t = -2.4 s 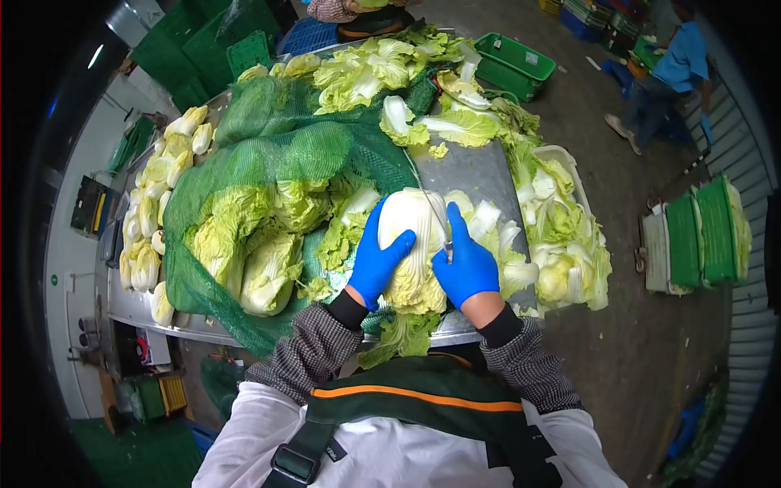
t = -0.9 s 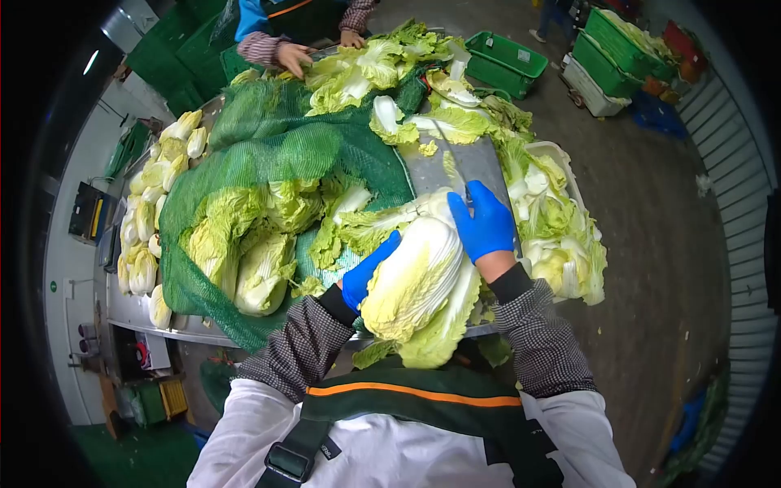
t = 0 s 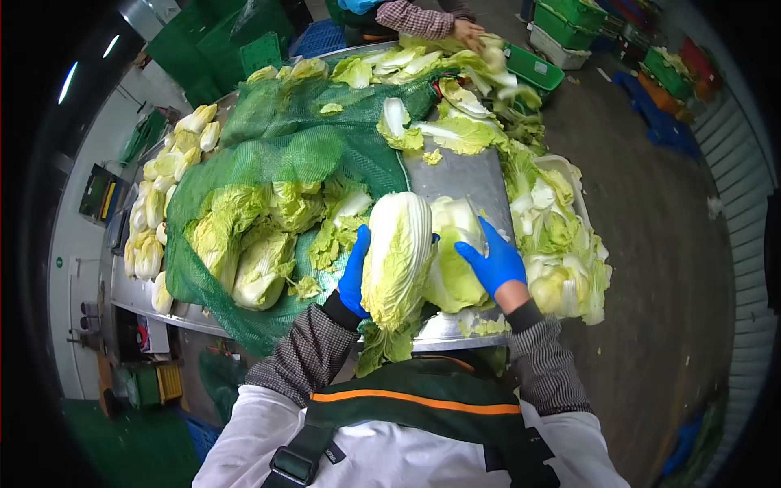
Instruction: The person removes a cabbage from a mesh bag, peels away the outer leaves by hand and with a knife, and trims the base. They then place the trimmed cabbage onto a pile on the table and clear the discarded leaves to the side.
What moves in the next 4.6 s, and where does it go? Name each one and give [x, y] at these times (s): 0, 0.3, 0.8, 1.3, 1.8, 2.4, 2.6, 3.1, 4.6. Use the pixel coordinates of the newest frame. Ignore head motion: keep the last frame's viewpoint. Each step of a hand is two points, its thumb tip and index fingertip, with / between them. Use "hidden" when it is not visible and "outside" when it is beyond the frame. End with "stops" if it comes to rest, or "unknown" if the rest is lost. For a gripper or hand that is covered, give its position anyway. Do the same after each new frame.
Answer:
curved knife: hidden [455, 225] [473, 237] [529, 216] [454, 255] [467, 231] [475, 233] [469, 243] hidden
napa cabbage: [398, 259] [409, 263] [444, 262] [425, 269] [430, 276] [437, 271] [441, 276] [427, 251] [324, 266]
left hand: [366, 226]/[414, 225] [375, 233]/[419, 230] [449, 253]/[420, 214] [425, 253]/[412, 217] [433, 290]/[416, 235] [442, 267]/[422, 229] [440, 266]/[426, 232] [401, 228]/[415, 214] [310, 244]/[336, 232]
right hand: [459, 245]/[479, 218] [440, 258]/[452, 229] [462, 262]/[480, 239] [513, 243]/[516, 230] [482, 271]/[485, 264] [461, 269]/[476, 224] [480, 264]/[482, 228] [460, 269]/[471, 244] [383, 247]/[387, 212]

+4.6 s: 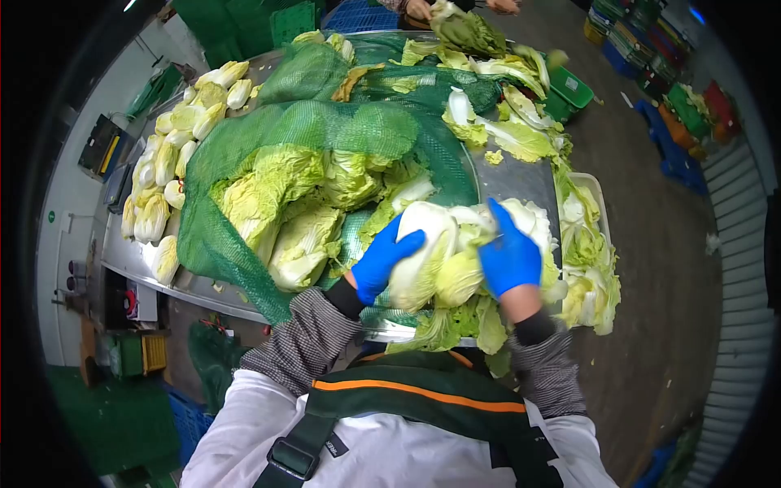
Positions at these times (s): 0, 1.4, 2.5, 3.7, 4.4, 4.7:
curved knife: hidden [366, 172] hidden [539, 239] hidden hidden
left hand: [416, 228]/[430, 218] [143, 179]/[159, 175] [471, 161]/[478, 155] [430, 244]/[430, 219] [457, 280]/[454, 226] [457, 287]/[458, 235]
right hand: [485, 243]/[490, 208] [349, 195]/[350, 194] [496, 243]/[502, 233] [526, 268]/[533, 254] [496, 277]/[497, 273] [492, 274]/[492, 271]

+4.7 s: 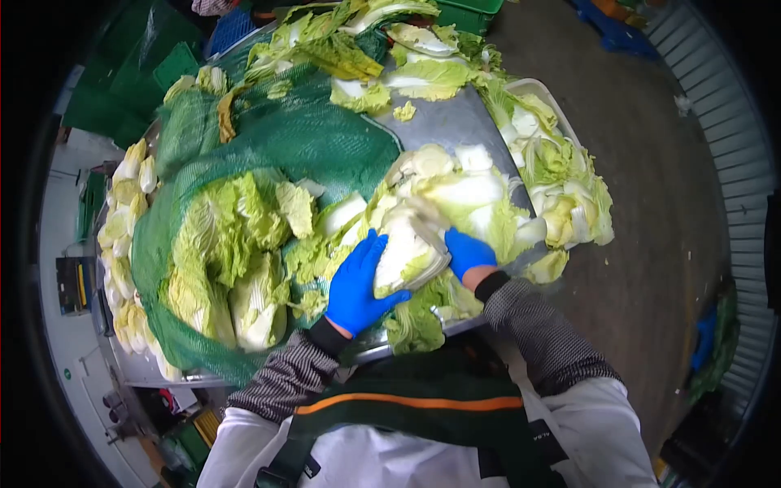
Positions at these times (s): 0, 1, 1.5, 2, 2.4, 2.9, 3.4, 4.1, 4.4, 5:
curved knife: hidden [533, 202] [421, 237] [440, 253] [439, 208] [425, 207] [376, 214] [369, 209] [361, 225] [341, 220]
napa cabbage: [403, 256] [386, 275] [385, 270] [390, 280] [346, 263] [303, 272] [333, 284] [307, 293] [324, 290] [298, 294]
left hand: [407, 294]/[382, 237] [325, 233]/[292, 176] [390, 265]/[370, 252] [411, 284]/[385, 229] [332, 275]/[324, 219] [262, 274]/[292, 242] [293, 273]/[310, 225] [237, 269]/[293, 228] [280, 272]/[294, 231] [247, 242]/[312, 221]
right hand: [450, 247]/[451, 242] [480, 261]/[494, 244] [409, 261]/[433, 245] [445, 292]/[447, 279] [434, 267]/[449, 210] [423, 247]/[428, 212] [364, 269]/[374, 208] [355, 273]/[374, 216] [357, 294]/[370, 222] [335, 289]/[351, 229]

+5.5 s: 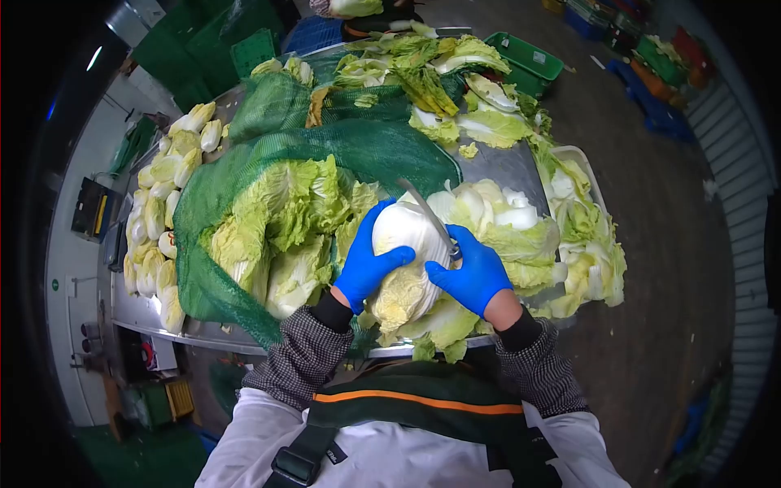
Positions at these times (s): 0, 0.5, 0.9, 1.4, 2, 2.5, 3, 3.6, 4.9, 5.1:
curved knife: [434, 222] [456, 231] [535, 221] [440, 228] [485, 213] [455, 226] [468, 228] [498, 197] [368, 171] [255, 179]
napa cabbage: [405, 266] [422, 278] [382, 248] [407, 262] [403, 253] [433, 255] [451, 262] [416, 240] [314, 225] [180, 236]
left hand: [411, 254]/[391, 204] [435, 276]/[414, 220] [341, 216]/[385, 207] [378, 229]/[402, 227] [362, 232]/[396, 228] [451, 267]/[411, 213] [465, 264]/[433, 221] [377, 216]/[422, 208] [277, 247]/[296, 209] [160, 249]/[181, 226]
right hand: [428, 267]/[447, 230] [450, 272]/[455, 242] [501, 261]/[494, 240] [438, 270]/[452, 222] [476, 250]/[489, 216] [452, 268]/[466, 227] [477, 262]/[480, 228] [492, 242]/[490, 208] [349, 210]/[352, 202] [249, 213]/[260, 199]

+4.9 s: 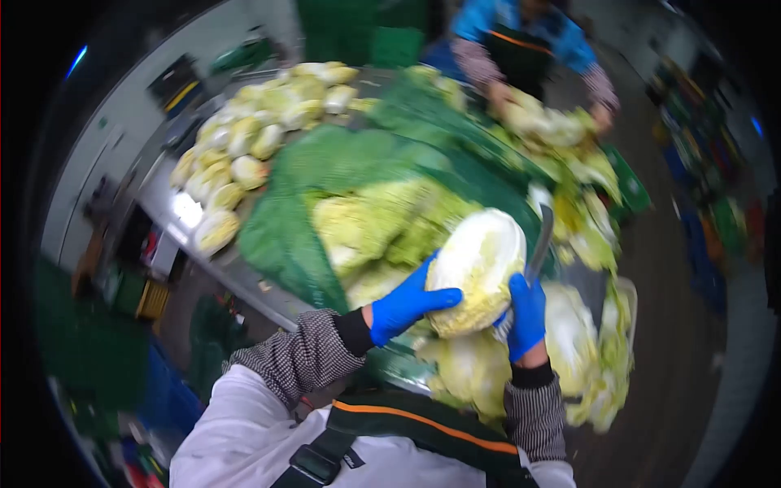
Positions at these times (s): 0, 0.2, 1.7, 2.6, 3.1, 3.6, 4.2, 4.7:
curved knife: [538, 254] [448, 198] [517, 297] [528, 303] [444, 204] [459, 203] [555, 363] hidden
napa cabbage: [476, 271] [326, 191] hidden hidden hidden hidden hidden hidden
napa cabbage: [384, 220] [384, 220] [384, 220] [391, 222] [401, 232] [416, 231] [473, 314] [470, 317]
green mesh bag: [348, 189] [348, 189] [378, 177] stops
left hand: [452, 277]/[463, 246] [295, 188]/[325, 180] [387, 161]/[396, 148] [415, 200]/[385, 177] [417, 192]/[392, 186] [430, 202]/[425, 192] [500, 347]/[517, 289] [504, 348]/[519, 291]
right hand: [511, 276]/[506, 267] [428, 225]/[431, 214] [492, 304]/[484, 303] [503, 318]/[497, 316] [435, 218]/[444, 215] [436, 218]/[463, 216] [546, 363]/[547, 357] [545, 345]/[546, 338]

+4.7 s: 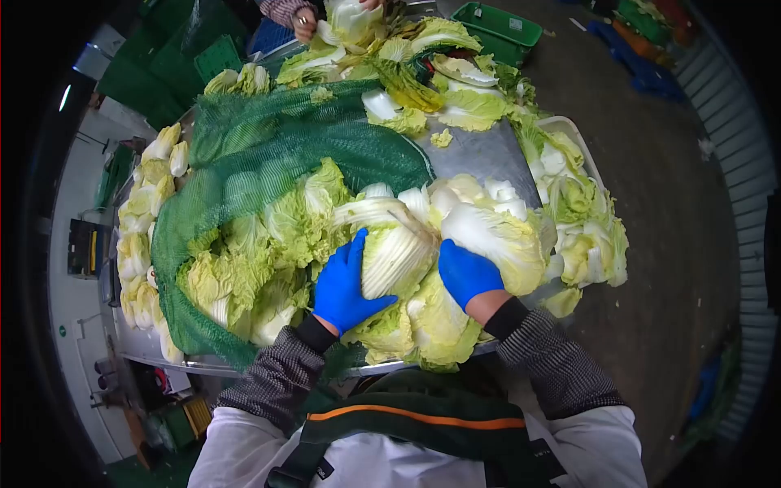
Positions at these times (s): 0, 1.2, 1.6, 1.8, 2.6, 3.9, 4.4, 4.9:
curved knife: hidden [448, 267] [438, 253] [421, 211] hidden [439, 210] [379, 223] [438, 269]
napa cabbage: [388, 262] [380, 269] [383, 268] [395, 268] [347, 234] [320, 258] [352, 273] [378, 291]
left hand: [395, 300]/[365, 233] [386, 273]/[368, 216] [364, 237]/[359, 209] [394, 256]/[371, 207] [301, 211]/[332, 190] [251, 243]/[288, 204] [335, 263]/[326, 215] [394, 311]/[364, 241]
right hand: [452, 263]/[449, 254] [446, 299]/[453, 286] [432, 282]/[446, 255] [411, 245]/[427, 226] [468, 250]/[497, 196] [446, 237]/[458, 198] [377, 283]/[403, 218] [444, 293]/[446, 286]

